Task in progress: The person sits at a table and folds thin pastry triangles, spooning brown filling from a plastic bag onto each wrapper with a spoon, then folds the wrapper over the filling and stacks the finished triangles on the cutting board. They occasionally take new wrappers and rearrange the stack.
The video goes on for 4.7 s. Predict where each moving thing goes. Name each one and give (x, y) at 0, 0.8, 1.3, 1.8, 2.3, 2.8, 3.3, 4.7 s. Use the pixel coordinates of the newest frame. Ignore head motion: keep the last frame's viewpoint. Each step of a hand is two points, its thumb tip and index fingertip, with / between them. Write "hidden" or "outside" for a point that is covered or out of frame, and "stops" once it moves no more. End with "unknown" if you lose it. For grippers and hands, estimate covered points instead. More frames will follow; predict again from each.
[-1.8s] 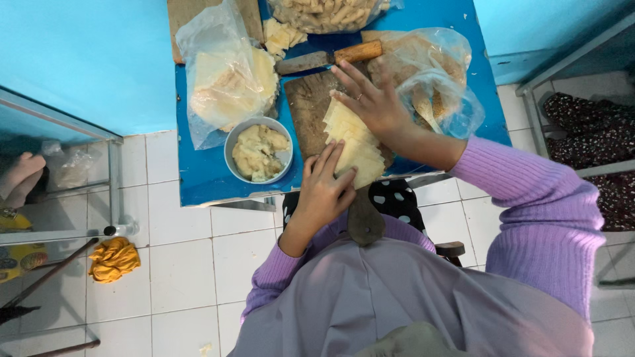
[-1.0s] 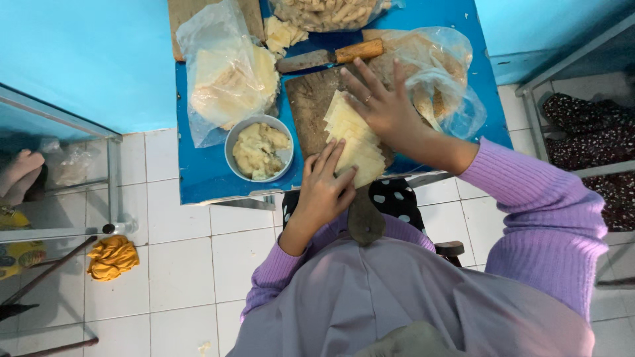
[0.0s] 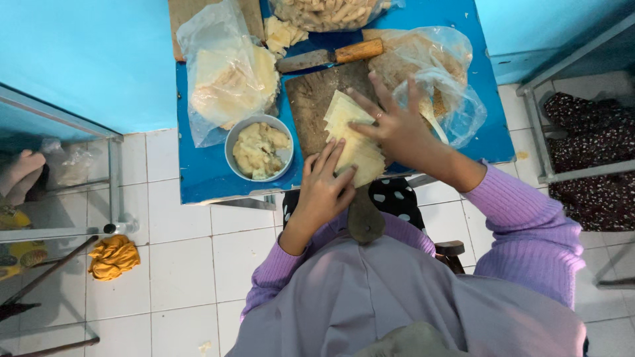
right hand: (380, 141)/(355, 127) (368, 110)/(350, 100) (379, 109)/(350, 95) (389, 153)/(368, 140) (442, 132)/(440, 115) (427, 136)/(439, 114) (434, 127)/(444, 105) (465, 121)/(486, 109)

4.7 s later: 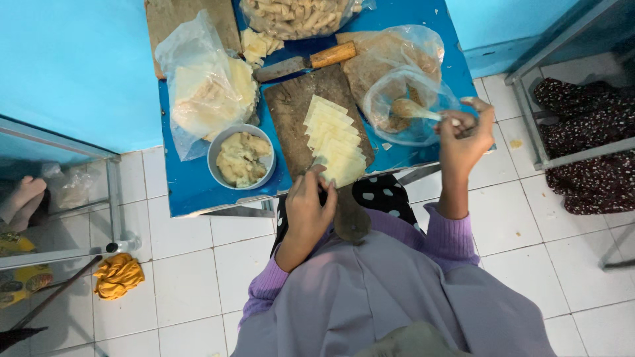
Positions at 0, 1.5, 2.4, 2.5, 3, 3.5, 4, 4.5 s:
white plastic spoon: (417, 112) (359, 157) (415, 118) stops
left hand: (332, 183)/(324, 171) (332, 177)/(322, 166) (334, 184)/(323, 165) (336, 181)/(324, 163) (337, 181)/(337, 173) (343, 188)/(347, 174) stops
right hand: (448, 115)/(467, 101) (392, 152)/(407, 130) (361, 178)/(373, 147) (362, 178)/(374, 146) (359, 173)/(367, 145) (355, 177)/(369, 143) (358, 188)/(362, 159) (358, 177)/(362, 148)

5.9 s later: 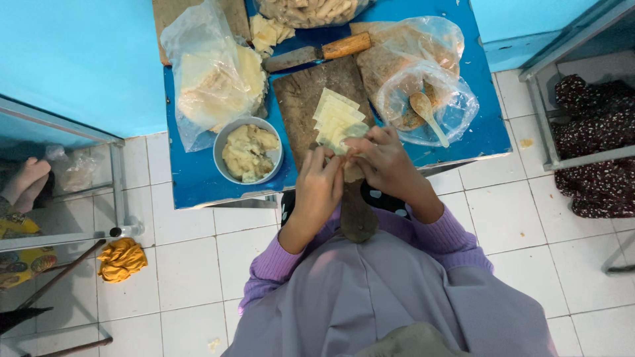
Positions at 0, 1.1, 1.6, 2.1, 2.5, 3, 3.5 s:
left hand: (340, 167)/(342, 161) (346, 155)/(331, 131) (336, 168)/(317, 143) (331, 170)/(313, 147) (334, 171)/(322, 150) stops
right hand: (355, 162)/(347, 143) (356, 149)/(359, 115) (393, 31)/outside unknown

